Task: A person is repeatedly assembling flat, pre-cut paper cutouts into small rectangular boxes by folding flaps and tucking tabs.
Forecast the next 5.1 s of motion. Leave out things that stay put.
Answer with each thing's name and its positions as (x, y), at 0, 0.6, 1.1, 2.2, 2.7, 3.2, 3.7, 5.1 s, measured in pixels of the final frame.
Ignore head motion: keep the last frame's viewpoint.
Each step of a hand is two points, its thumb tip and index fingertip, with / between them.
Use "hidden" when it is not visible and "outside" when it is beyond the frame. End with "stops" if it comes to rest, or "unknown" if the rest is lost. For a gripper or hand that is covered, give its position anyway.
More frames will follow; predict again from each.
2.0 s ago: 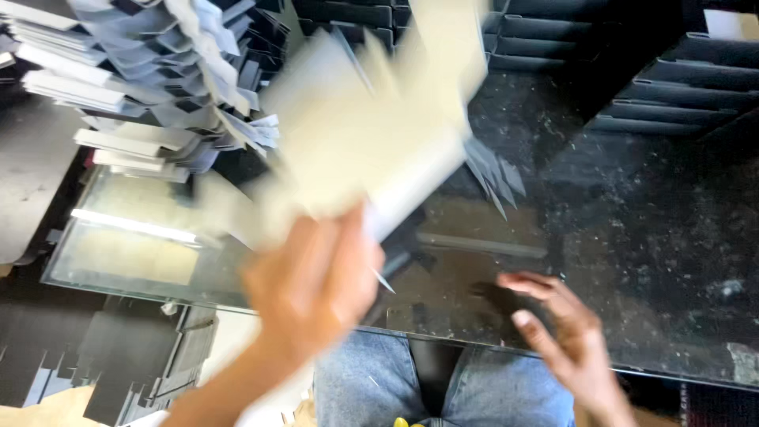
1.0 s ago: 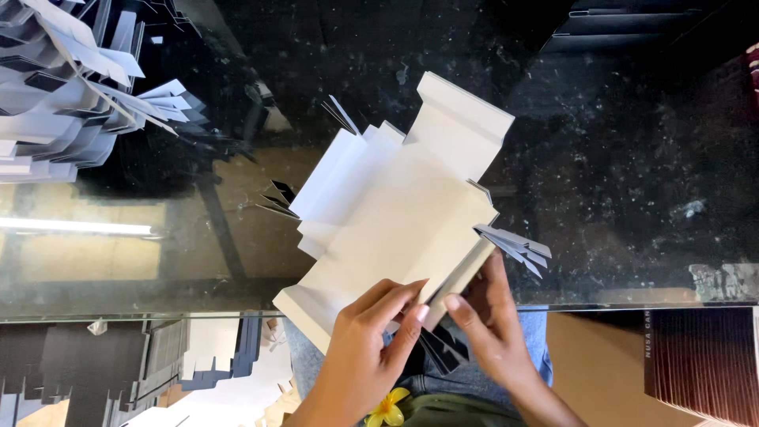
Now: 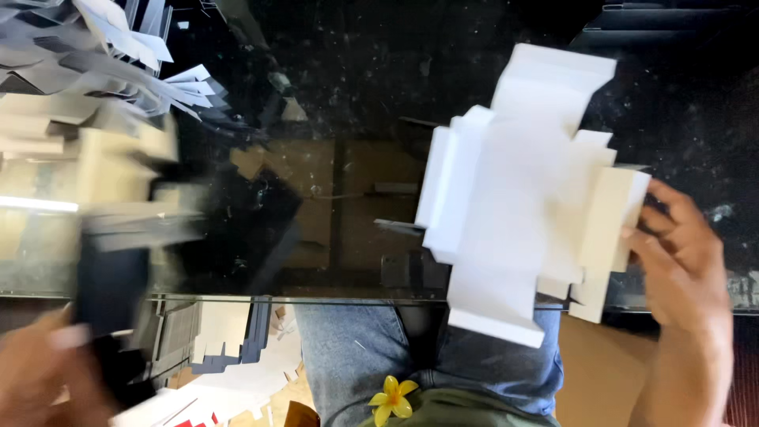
black paper box cutout with white inside: (516, 199) (529, 223) (523, 261) (513, 261) (501, 264) (505, 274) (490, 264) (490, 263)
right hand: (629, 233)/(647, 183) (650, 237)/(650, 192) (600, 270)/(580, 236) (537, 265)/(549, 205) (522, 277)/(511, 215) (564, 251)/(569, 217) (530, 220)/(520, 201) (518, 225)/(506, 215)

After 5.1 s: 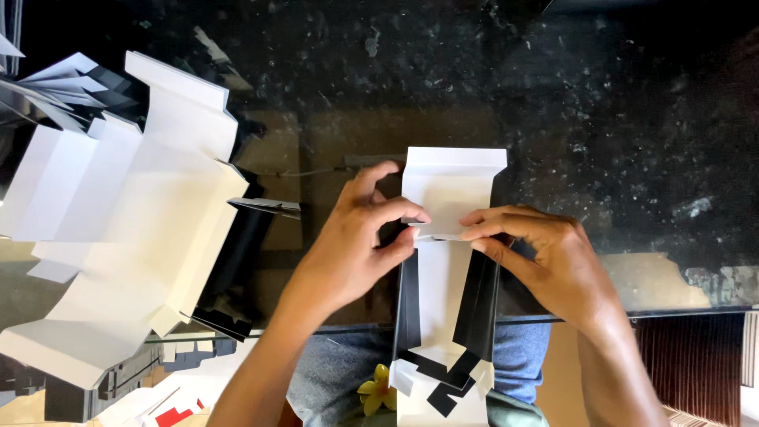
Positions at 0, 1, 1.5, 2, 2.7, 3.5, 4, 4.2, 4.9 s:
black paper box cutout with white inside: (445, 291) (453, 307) (459, 311) (459, 322) (461, 319) (448, 319) (445, 323) (443, 317) (448, 316)
left hand: (413, 236)/(424, 222) (407, 239)/(426, 236) (425, 265)/(430, 241) (428, 264)/(441, 223) (420, 261)/(436, 238) (432, 262)/(438, 238) (411, 254)/(429, 252) (393, 264)/(417, 233) (403, 249)/(421, 238)
right hand: (476, 245)/(462, 234) (481, 237)/(481, 243) (511, 283)/(485, 232) (487, 306)/(479, 233) (487, 256)/(475, 223) (482, 263)/(481, 239) (477, 264)/(464, 235) (471, 258)/(465, 232) (490, 273)/(474, 217)

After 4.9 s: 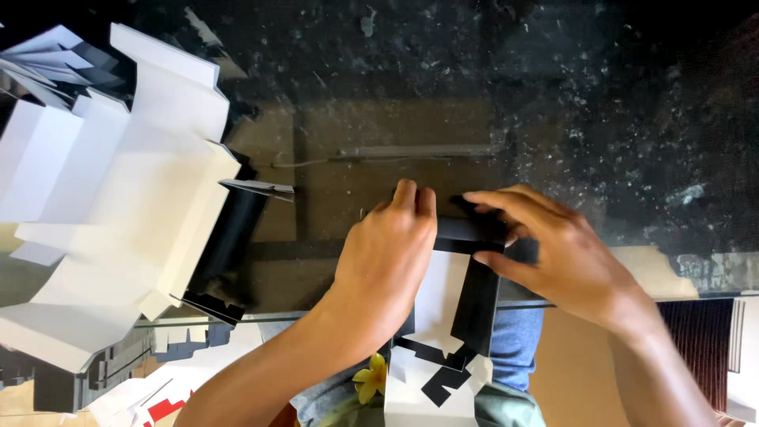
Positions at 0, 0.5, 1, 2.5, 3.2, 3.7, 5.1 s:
black paper box cutout with white inside: (441, 299) (430, 263) (454, 210) (452, 214) (449, 216) (450, 216) (473, 197)
left hand: (396, 232)/(414, 222) (496, 193)/(519, 190) (451, 279)/(442, 255) (508, 288)/(471, 251) (479, 276)/(465, 282) (475, 267)/(483, 270) (508, 316)/(500, 269)
right hand: (484, 256)/(467, 199) (532, 284)/(515, 250) (487, 313)/(501, 274) (487, 303)/(490, 254) (486, 302)/(495, 262) (483, 303)/(488, 263) (520, 303)/(535, 253)

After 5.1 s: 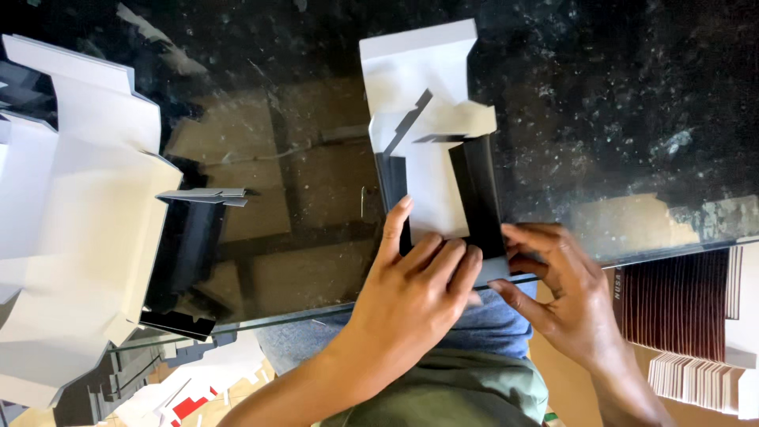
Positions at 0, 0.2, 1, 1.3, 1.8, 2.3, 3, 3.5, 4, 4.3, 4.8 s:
black paper box cutout with white inside: (436, 178) (437, 177) (437, 192) (437, 192) (435, 191) (434, 187) (437, 192) (438, 215) (447, 231) (441, 234) (448, 240)
left hand: (484, 301)/(469, 253) (482, 290)/(467, 254) (398, 145)/(386, 158) (409, 152)/(414, 138) (398, 145)/(400, 161) (409, 159)/(398, 110) (386, 154)/(395, 137) (393, 156)/(412, 127) (379, 181)/(377, 164) (412, 194)/(412, 171) (411, 201)/(420, 167)
right hand: (498, 284)/(508, 230) (508, 286)/(512, 227) (458, 136)/(470, 136) (459, 152)/(465, 126) (472, 132)/(460, 121) (463, 148)/(446, 149) (461, 152)/(445, 151) (464, 155)/(504, 81) (510, 153)/(459, 144) (500, 183)/(460, 149) (469, 193)/(462, 157)

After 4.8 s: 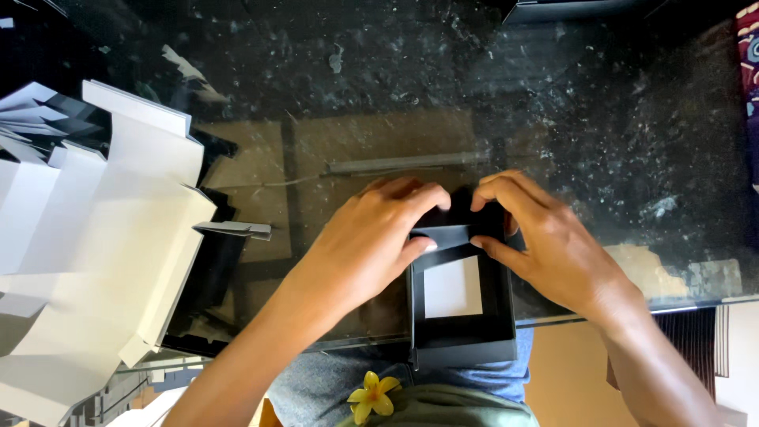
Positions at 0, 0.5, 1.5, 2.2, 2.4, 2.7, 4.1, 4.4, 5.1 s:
black paper box cutout with white inside: (459, 285) (461, 286) (463, 293) (452, 293) (450, 294) (447, 289) (462, 300) (466, 305) (467, 306)
left hand: (426, 246)/(437, 217) (420, 226)/(441, 204) (430, 238)/(440, 221) (428, 237)/(450, 212) (425, 231)/(447, 213) (417, 227)/(435, 217) (422, 232)/(433, 218) (425, 234)/(438, 213) (423, 242)/(439, 218)
right hand: (479, 242)/(474, 211) (487, 239)/(487, 208) (520, 225)/(485, 198) (519, 242)/(487, 219) (516, 233)/(485, 222) (522, 227)/(495, 208) (498, 239)/(495, 230) (496, 239)/(496, 235) (496, 241)/(497, 237)

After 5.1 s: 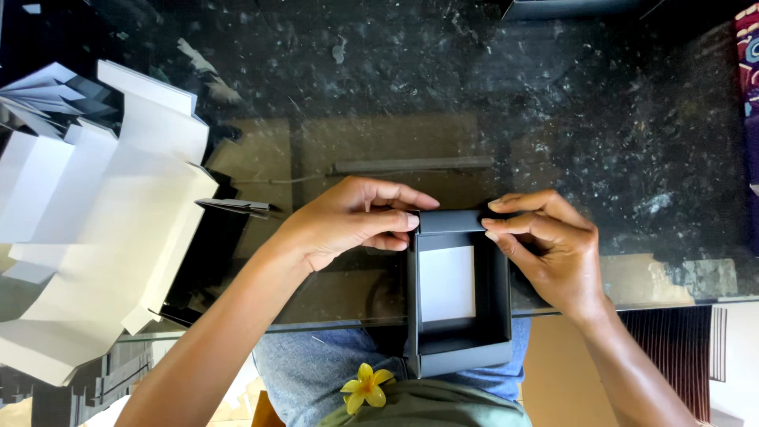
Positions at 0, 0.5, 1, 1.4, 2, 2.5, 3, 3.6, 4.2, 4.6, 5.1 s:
black paper box cutout with white inside: (457, 291) (451, 286) (447, 286) (437, 280) (422, 274) (406, 238) stops
left hand: (416, 226)/(434, 205) (415, 216)/(435, 202) (403, 214)/(413, 194) (414, 211)/(420, 189) (418, 218)/(452, 175) (462, 226)/(509, 200) (436, 353)/(435, 257) (456, 327)/(420, 274) (458, 313)/(414, 279) (446, 302)/(424, 282) (418, 285)/(424, 292)
right hand: (488, 229)/(489, 224) (486, 229)/(487, 225) (482, 229)/(480, 226) (485, 235)/(482, 233) (484, 260)/(482, 247) (461, 316)/(453, 283) (445, 322)/(441, 270) (446, 338)/(450, 285) (436, 320)/(440, 276) stops

